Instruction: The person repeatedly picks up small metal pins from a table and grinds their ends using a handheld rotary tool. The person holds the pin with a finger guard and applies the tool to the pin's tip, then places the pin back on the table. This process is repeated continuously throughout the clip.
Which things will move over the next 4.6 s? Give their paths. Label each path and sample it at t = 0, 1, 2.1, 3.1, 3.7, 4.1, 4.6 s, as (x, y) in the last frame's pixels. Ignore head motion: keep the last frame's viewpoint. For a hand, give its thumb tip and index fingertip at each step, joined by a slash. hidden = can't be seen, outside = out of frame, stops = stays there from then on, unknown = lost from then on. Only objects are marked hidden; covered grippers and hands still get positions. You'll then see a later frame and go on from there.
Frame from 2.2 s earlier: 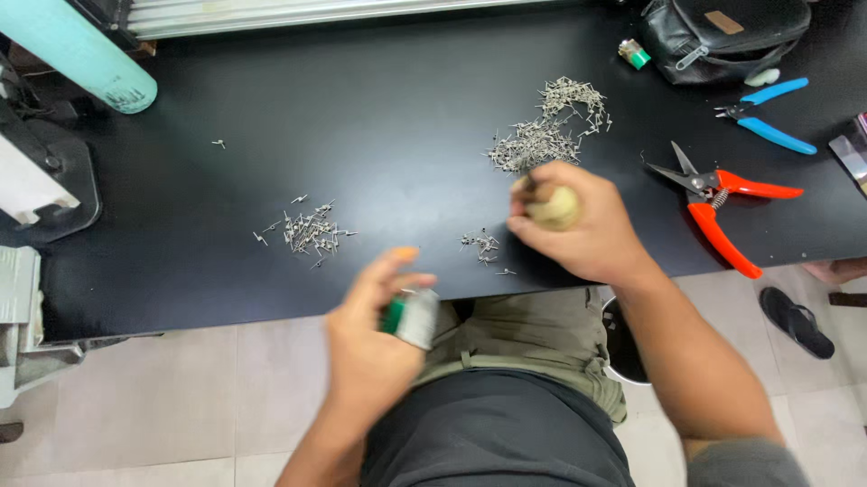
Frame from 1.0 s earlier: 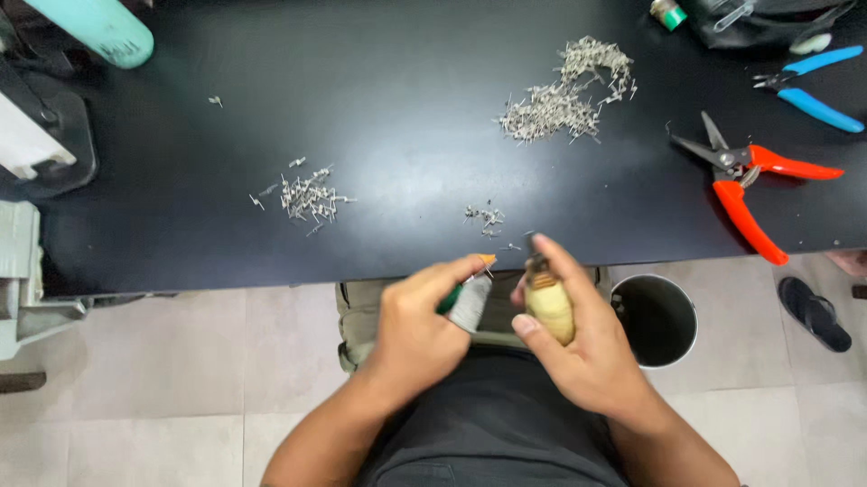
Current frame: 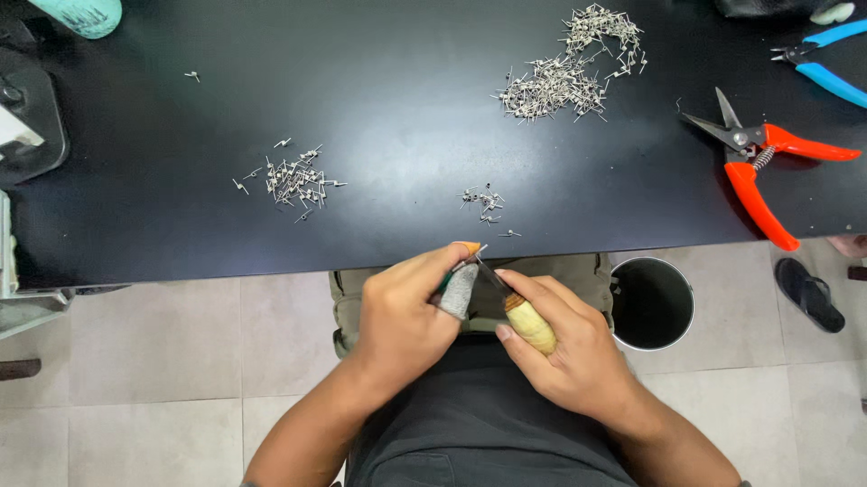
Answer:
knife with cream wrapped handle: (523, 317) (516, 318) (513, 318) (522, 323) (524, 315) (557, 359) (548, 377)
green-handled pin holder: (444, 283) hidden (432, 296) (453, 318) hidden hidden hidden
small metal pin: (481, 250) (468, 261) (471, 265) hidden hidden (474, 394) (485, 407)
left hand: (451, 273)/(473, 250) (463, 280)/(468, 287) (458, 293)/(468, 265) (464, 273)/(469, 275) (465, 285)/(458, 279) (455, 393)/(446, 399) (452, 390)/(452, 413)
right hand: (503, 328)/(500, 274) (495, 326)/(491, 274) (497, 332)/(490, 278) (505, 336)/(494, 284) (525, 319)/(508, 282) (551, 370)/(529, 360) (551, 378)/(516, 372)

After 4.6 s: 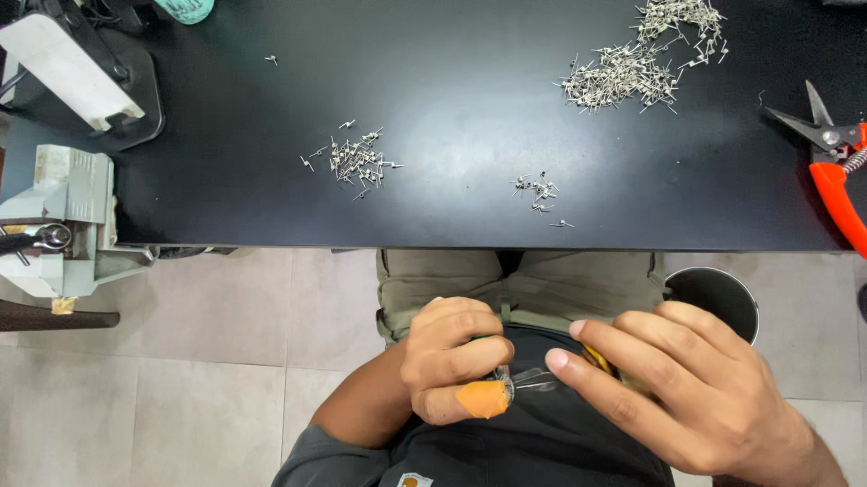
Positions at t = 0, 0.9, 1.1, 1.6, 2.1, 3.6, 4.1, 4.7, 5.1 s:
knife with cream wrapped handle: (593, 363) (584, 217) (577, 213) (673, 257) (611, 275) (566, 310) stops
green-handled pin holder: hidden (331, 182) (349, 189) hidden hidden hidden (476, 273) stops
small metal pin: (526, 386) (414, 185) (396, 153) stops
small metal pin: hidden hidden hidden (585, 263) (553, 250) (527, 240) (528, 248) stops
left hand: (494, 365)/(493, 387) (345, 152)/(335, 137) (375, 170)/(351, 129) (525, 283)/(572, 274) (512, 271)/(548, 240) (481, 256)/(511, 243) (519, 268)/(530, 268) (501, 271)/(523, 252) (500, 274)/(523, 268)
right hand: (597, 364)/(561, 354) (578, 230)/(574, 204) (574, 224)/(569, 201) (605, 264)/(631, 240) (560, 290)/(602, 226) (544, 316)/(546, 264) (547, 317)/(549, 268) (544, 326)/(545, 269) (543, 327)/(545, 273)

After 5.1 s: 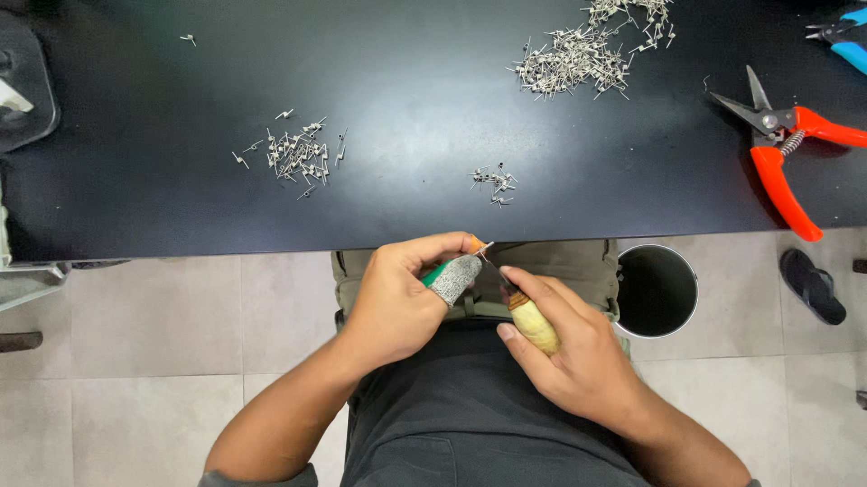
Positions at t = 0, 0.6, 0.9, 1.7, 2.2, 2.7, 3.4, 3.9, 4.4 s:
knife with cream wrapped handle: (526, 313) (527, 315) (533, 310) (530, 322) (536, 311) (565, 364) (584, 266) (534, 159) (602, 136)
green-handled pin holder: (435, 276) (439, 283) (445, 290) (462, 310) (454, 334) (443, 370) (331, 249) (274, 188) (426, 276)
small metal pin: (486, 246) (486, 252) (488, 248) hidden hidden (475, 410) hidden hidden hidden
left hand: (460, 276)/(483, 269) (470, 281)/(481, 255) (432, 278)/(475, 258) (471, 264)/(477, 271) (464, 288)/(466, 279) (450, 421)/(447, 416) (454, 367)/(434, 380) (296, 152)/(279, 138) (469, 271)/(464, 233)
right hand: (506, 328)/(505, 271) (507, 328)/(506, 270) (512, 326)/(509, 268) (512, 331)/(505, 281) (532, 308)/(519, 275) (554, 367)/(527, 366) (569, 286)/(552, 275) (531, 177)/(519, 155) (542, 154)/(601, 147)

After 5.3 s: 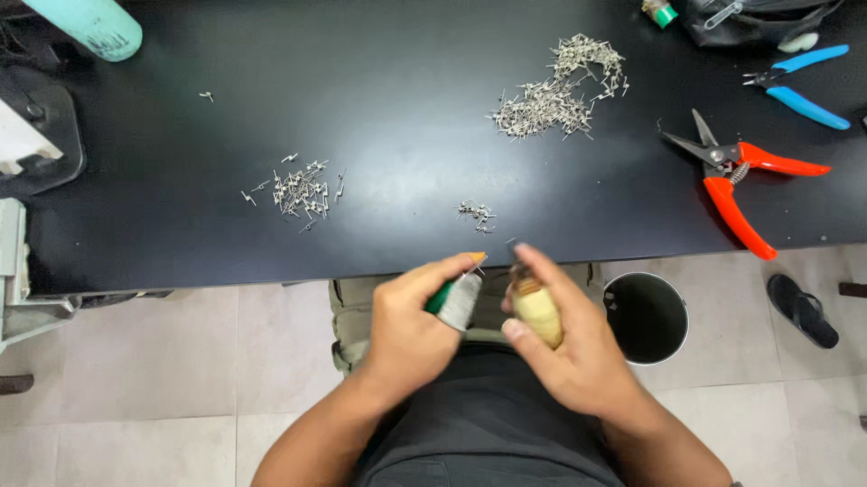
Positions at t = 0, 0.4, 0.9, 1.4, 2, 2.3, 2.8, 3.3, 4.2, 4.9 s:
knife with cream wrapped handle: (532, 303) (518, 323) (518, 322) (519, 324) (514, 327) (517, 326) (513, 324) (519, 322) (514, 330) (540, 364)
small metal pin: (478, 271) (468, 266) (478, 256) (474, 268) (471, 270) (465, 263) (473, 269) (473, 268) hidden (461, 407)
left hand: (472, 283)/(479, 258) (466, 289)/(472, 259) (450, 272)/(470, 255) (450, 294)/(467, 266) (459, 290)/(471, 272) (450, 289)/(464, 262) (456, 294)/(472, 270) (441, 288)/(463, 278) (461, 292)/(455, 282) (438, 425)/(445, 428)
right hand: (511, 325)/(519, 252) (498, 334)/(496, 283) (500, 334)/(498, 283) (501, 335)/(496, 285) (498, 337)/(495, 287) (502, 341)/(496, 290) (496, 337)/(492, 286) (502, 337)/(493, 286) (510, 335)/(502, 292) (533, 367)/(507, 369)

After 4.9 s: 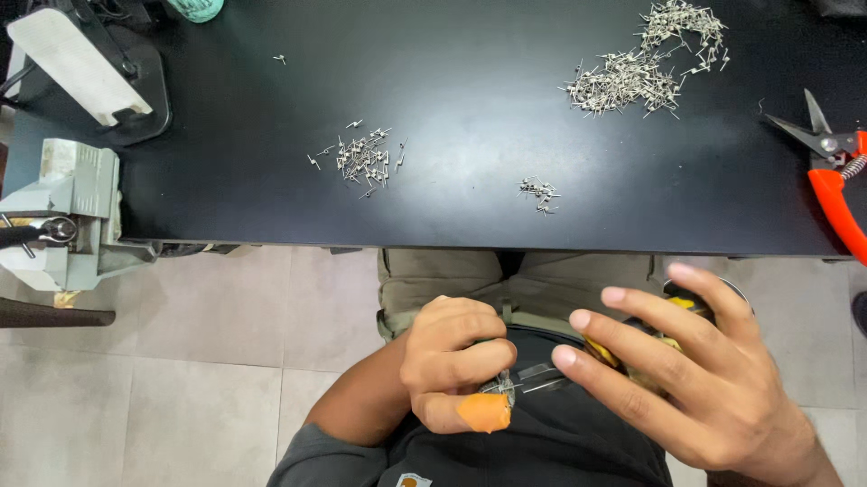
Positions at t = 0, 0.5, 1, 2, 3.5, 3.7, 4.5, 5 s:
knife with cream wrapped handle: (601, 353) (598, 350) (596, 356) (557, 177) (605, 197) (594, 194) (665, 233) (650, 274)
green-handled pin holder: hidden hidden hidden (351, 194) (457, 268) (463, 272) (502, 285) (530, 295)
small metal pin: hidden hidden hidden hidden hidden hidden (584, 256) (576, 281)
left hand: (488, 400)/(495, 404) (496, 372)/(492, 383) (502, 350)/(492, 383) (368, 164)/(358, 157) (496, 253)/(489, 232) (505, 262)/(500, 240) (556, 269)/(578, 260) (557, 290)/(581, 270)
right hand: (593, 356)/(565, 354) (598, 367)/(566, 346) (602, 366)/(569, 347) (558, 201)/(538, 170) (604, 198)/(592, 186) (585, 194)/(584, 187) (595, 255)/(624, 213) (571, 279)/(600, 251)

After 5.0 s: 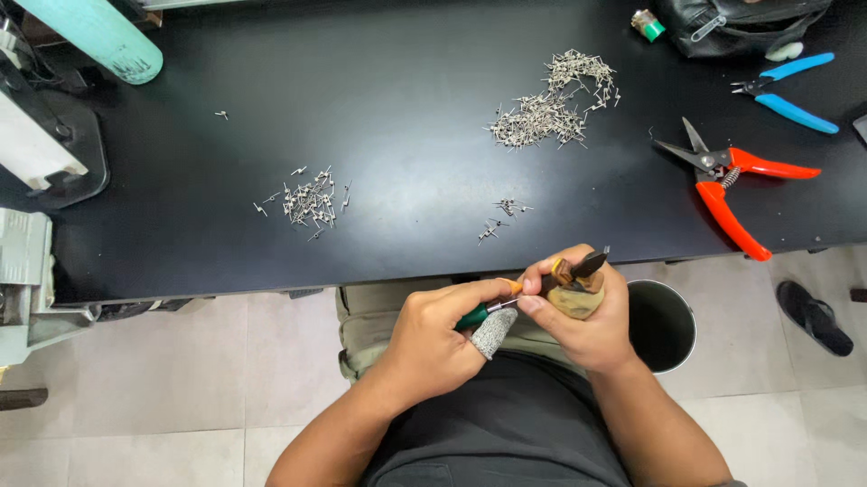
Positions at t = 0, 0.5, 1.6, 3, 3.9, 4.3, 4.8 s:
knife with cream wrapped handle: (577, 287) (532, 327) (521, 329) (524, 327) (513, 331) (594, 278) (529, 205)
green-handled pin holder: (473, 318) (443, 299) (435, 302) (442, 295) (439, 299) (422, 294) (303, 242)
small metal pin: (513, 300) (479, 270) (478, 270) (485, 269) (482, 277) (467, 272) (339, 212)
left hand: (496, 310)/(514, 290) (479, 289)/(484, 266) (464, 288)/(476, 274) (469, 292)/(483, 270) (458, 301)/(484, 292) (439, 299)/(461, 277) (324, 232)/(326, 192)
right hand: (511, 300)/(534, 271) (511, 339)/(512, 283) (506, 334)/(501, 288) (507, 340)/(505, 290) (497, 346)/(495, 297) (560, 300)/(579, 241) (533, 215)/(526, 204)

